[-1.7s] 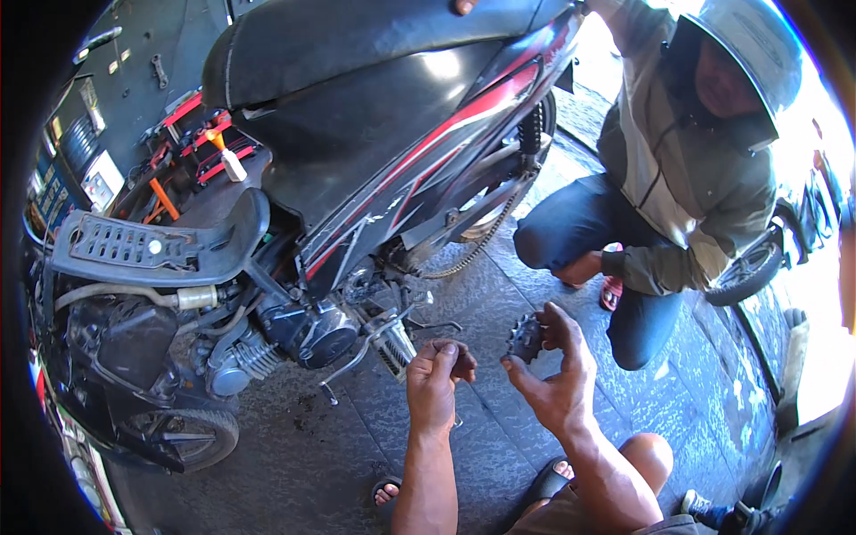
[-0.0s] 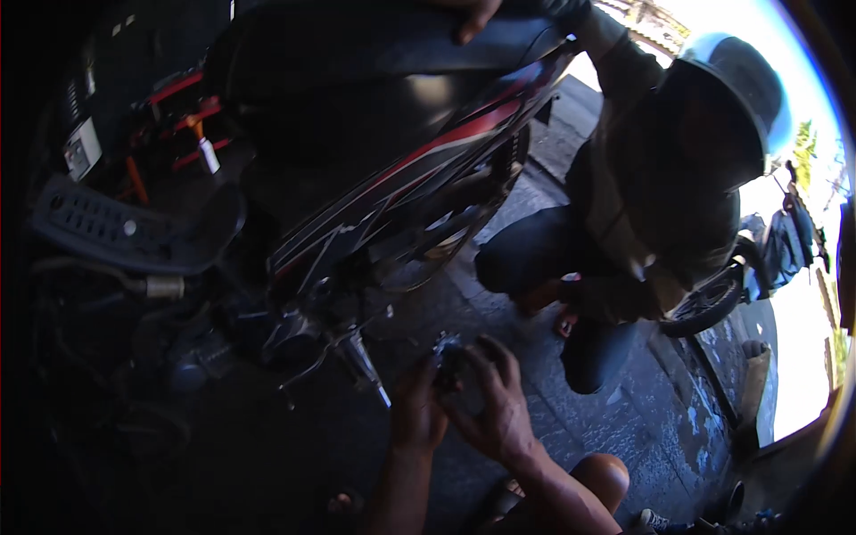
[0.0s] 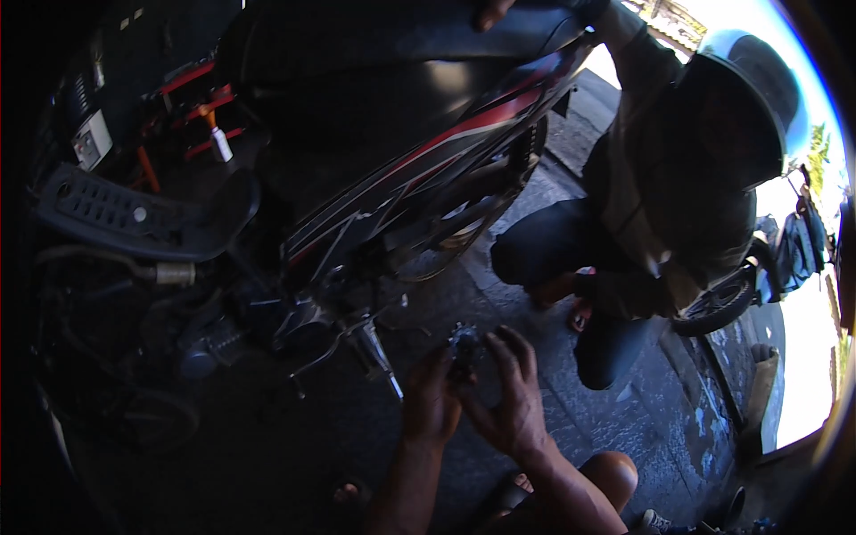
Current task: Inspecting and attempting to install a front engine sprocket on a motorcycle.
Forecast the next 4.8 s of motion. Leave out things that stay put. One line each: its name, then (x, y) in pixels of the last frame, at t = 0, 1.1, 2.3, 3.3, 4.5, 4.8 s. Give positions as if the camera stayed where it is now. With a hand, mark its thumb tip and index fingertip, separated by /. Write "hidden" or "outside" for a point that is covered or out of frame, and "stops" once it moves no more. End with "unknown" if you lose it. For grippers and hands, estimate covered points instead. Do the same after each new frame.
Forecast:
small dark metal front sprocket: (464, 348) (362, 301) (339, 286) stops
left hand: (441, 351)/(458, 344) (304, 356)/(313, 343) (451, 508)/(446, 483) (450, 513)/(447, 488) stops
right hand: (464, 388)/(492, 334) (344, 308)/(370, 287) (329, 298)/(356, 276) (331, 295)/(355, 279) (329, 292)/(361, 266) (331, 293)/(361, 269)

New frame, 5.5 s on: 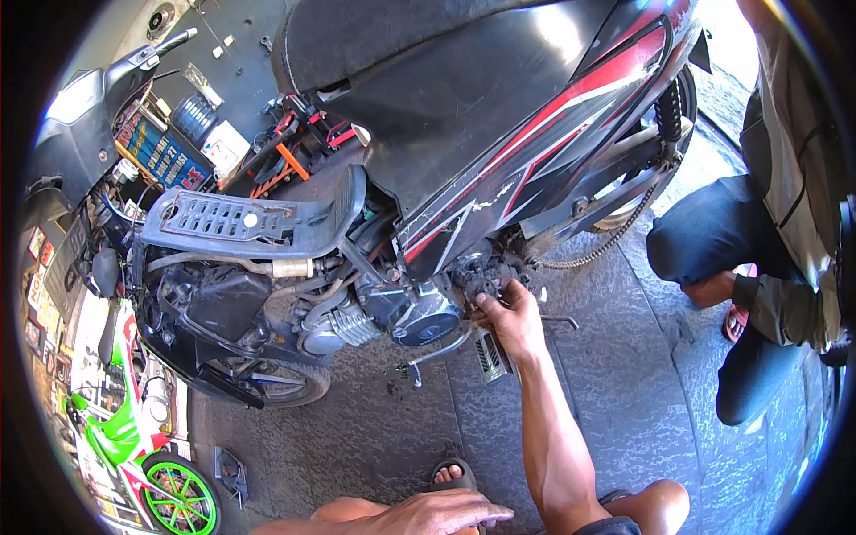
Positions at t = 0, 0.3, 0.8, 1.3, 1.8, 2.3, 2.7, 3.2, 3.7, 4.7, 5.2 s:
small dark metal front sprocket: (487, 288) (497, 294) (600, 348) outside (535, 525) outside outside outside (561, 469) outside outside
left hand: outside/(507, 516) outside/(499, 508) (601, 434)/(606, 387) outside (545, 524)/(543, 525) outside outside outside (559, 463)/(558, 459) (611, 528)/(609, 531) (606, 531)/outside
right hand: (481, 297)/(484, 290) (492, 297)/(490, 286) (598, 365)/(596, 344) outside outside unknown

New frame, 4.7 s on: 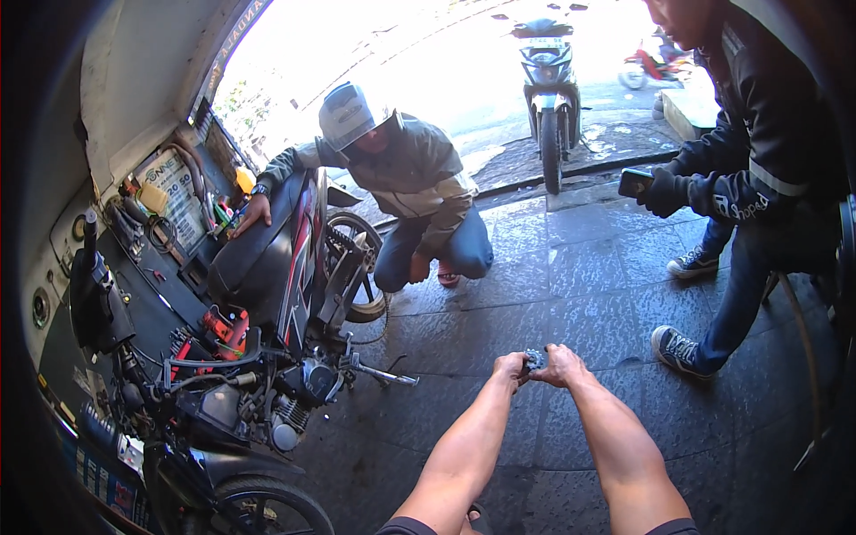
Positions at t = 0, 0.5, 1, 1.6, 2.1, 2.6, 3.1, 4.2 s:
small dark metal front sprocket: (532, 360) (536, 359) (536, 361) (530, 362) (524, 359) (506, 358) (513, 355) (531, 357)
left hand: (526, 355)/(528, 356) (528, 359)/(529, 362) (529, 360)/(531, 363) (522, 360)/(524, 363) (514, 355)/(518, 356) (497, 356)/(500, 357) (505, 350)/(507, 352) (523, 352)/(526, 356)
right hand: (531, 378)/(551, 351) (528, 375)/(546, 356) (527, 374)/(543, 356) (526, 376)/(539, 357) (520, 375)/(536, 345) (525, 364)/(522, 324) (563, 339)/(595, 302) (525, 375)/(537, 346)

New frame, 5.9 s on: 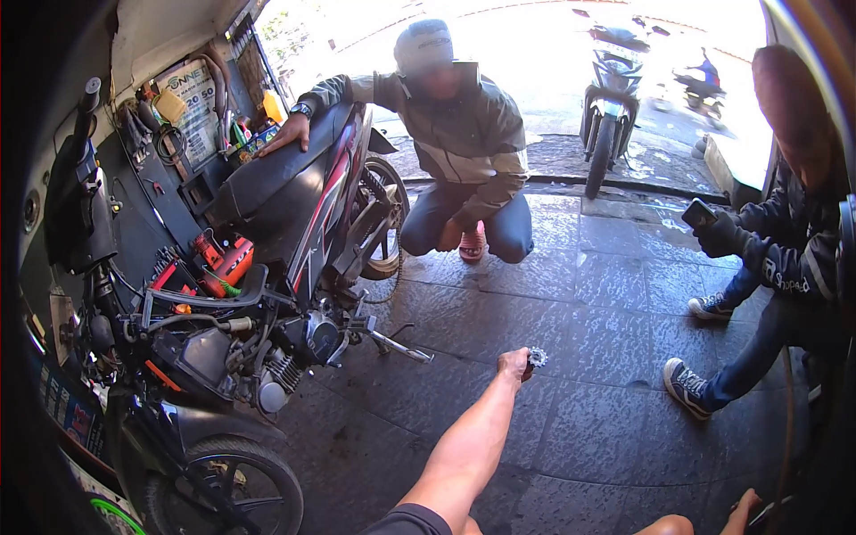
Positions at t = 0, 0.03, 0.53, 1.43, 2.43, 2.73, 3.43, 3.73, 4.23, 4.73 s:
small dark metal front sprocket: (536, 357) (538, 357) (537, 355) (517, 358) (513, 346) (505, 338) (502, 335) (494, 328) (492, 329) (486, 330)
left hand: (529, 350)/(530, 354) (529, 350)/(531, 353) (531, 347)/(531, 352) (511, 351)/(510, 356) (505, 344)/(505, 343) (498, 339)/(498, 336) (493, 335)/(495, 331) (485, 332)/(487, 328) (485, 334)/(485, 330) (487, 328)/(491, 324)
right hand: (752, 485)/(753, 495) (751, 485)/(753, 494) (654, 417)/(656, 395) (581, 391)/(582, 373) (574, 388)/(576, 362) (573, 388)/(576, 363) stops

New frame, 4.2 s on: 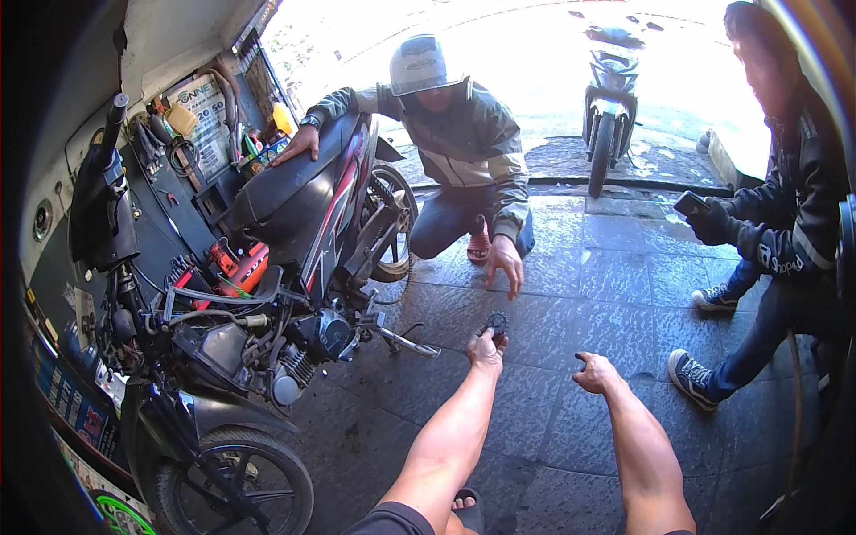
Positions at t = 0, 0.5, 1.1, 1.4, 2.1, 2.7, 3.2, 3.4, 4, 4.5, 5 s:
left hand: (490, 328)/(490, 325) (491, 322)/(495, 319) (501, 318)/(503, 321) (499, 337)/(500, 339) (478, 340)/(478, 347) (412, 437)/(416, 443) (368, 445)/(375, 446) (376, 461)/(383, 463) (363, 386)/(367, 389) (384, 330)/(373, 318) (384, 328)/(375, 319)

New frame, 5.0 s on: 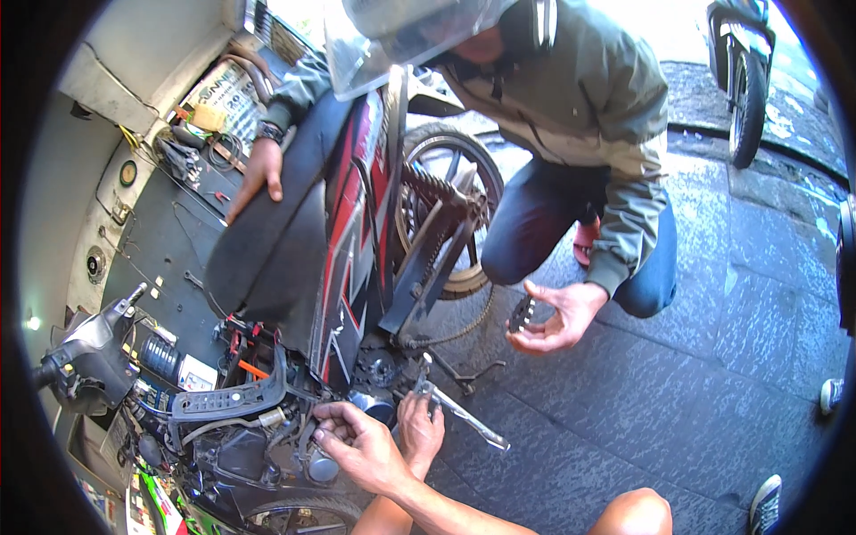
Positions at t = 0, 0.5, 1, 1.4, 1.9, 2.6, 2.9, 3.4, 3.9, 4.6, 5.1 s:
left hand: (437, 409)/(427, 395) (427, 417)/(408, 398) (427, 421)/(412, 396) (406, 422)/(395, 393) (270, 372)/(256, 367) (272, 367)/(269, 374) stops
right hand: (317, 433)/(317, 412) (321, 456)/(321, 429) (324, 456)/(324, 431) (329, 454)/(328, 433) (375, 421)/(373, 405) (347, 436)/(349, 421) (346, 435)/(348, 422) (349, 441)/(350, 426) (355, 437)/(361, 409) (382, 421)/(395, 394) (411, 448)/(412, 450)

